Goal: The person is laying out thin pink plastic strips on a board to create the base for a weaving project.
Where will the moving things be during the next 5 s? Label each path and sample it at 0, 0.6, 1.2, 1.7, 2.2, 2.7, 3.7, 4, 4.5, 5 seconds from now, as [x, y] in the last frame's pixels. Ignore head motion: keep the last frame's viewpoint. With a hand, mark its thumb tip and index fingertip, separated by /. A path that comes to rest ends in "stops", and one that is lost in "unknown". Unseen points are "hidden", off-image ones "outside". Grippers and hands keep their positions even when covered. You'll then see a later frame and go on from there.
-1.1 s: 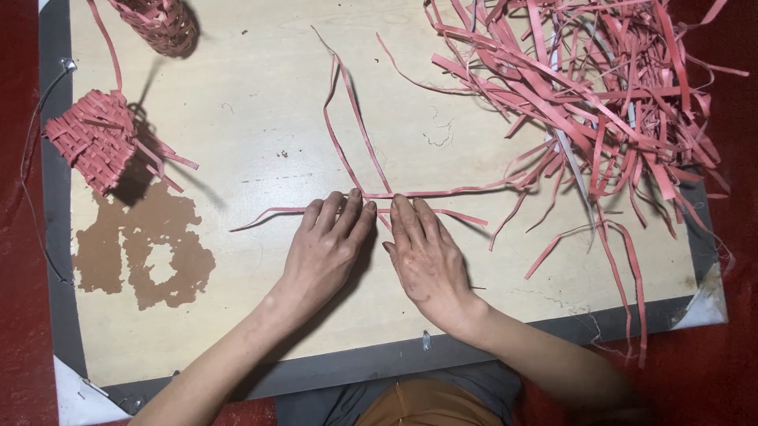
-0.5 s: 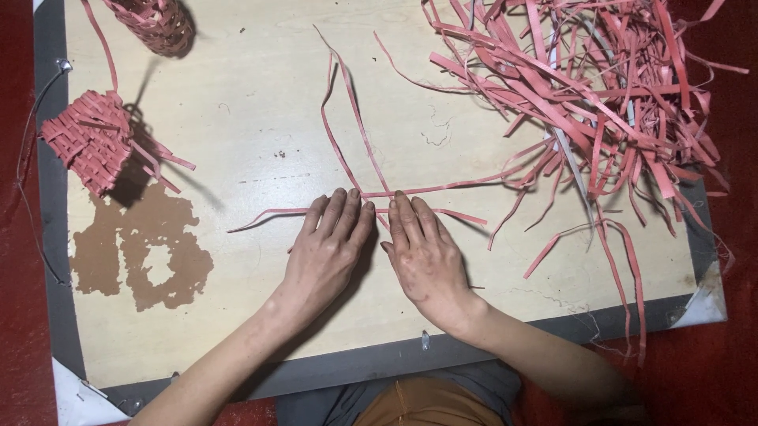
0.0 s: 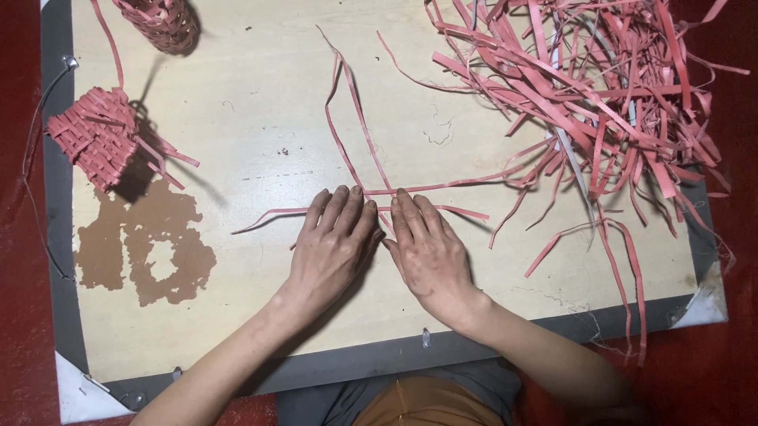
left hand: [378, 231]/[374, 205] [367, 236]/[373, 208] [360, 238]/[373, 206] [357, 239]/[374, 206] [357, 239]/[374, 205] [355, 240]/[374, 206] [373, 251]/[373, 206] [365, 254]/[372, 205] [294, 235]/[319, 211] [199, 230]/[219, 209]
right hand: [387, 242]/[395, 204] [388, 242]/[395, 203] [387, 246]/[395, 203] [385, 245]/[396, 203] [386, 243]/[396, 200] [383, 246]/[388, 196] [361, 260]/[383, 195] [363, 252]/[382, 194] stops

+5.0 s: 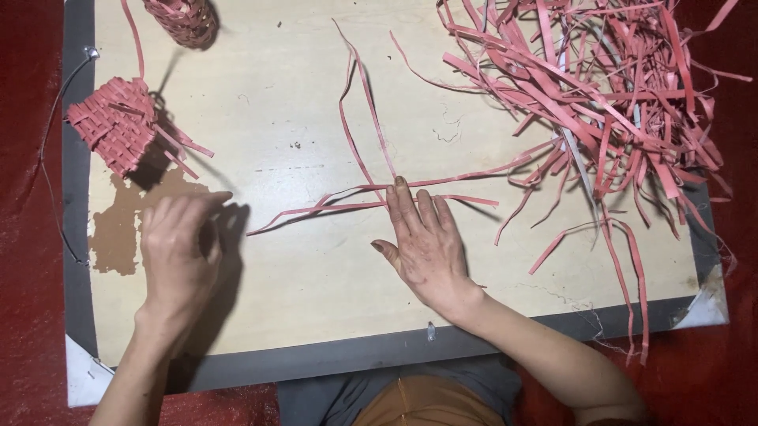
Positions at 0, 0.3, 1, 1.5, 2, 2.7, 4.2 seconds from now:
long thin pink plastic strip: [435, 181] [434, 182] [428, 181] [396, 186] [389, 186] [386, 187] [383, 185]
left hand: [211, 219]/[232, 198] [312, 205]/[318, 195] [325, 204]/[321, 203] [321, 202]/[312, 203] [307, 202]/[299, 204] [282, 203]/[280, 212] [365, 213]/[375, 193]

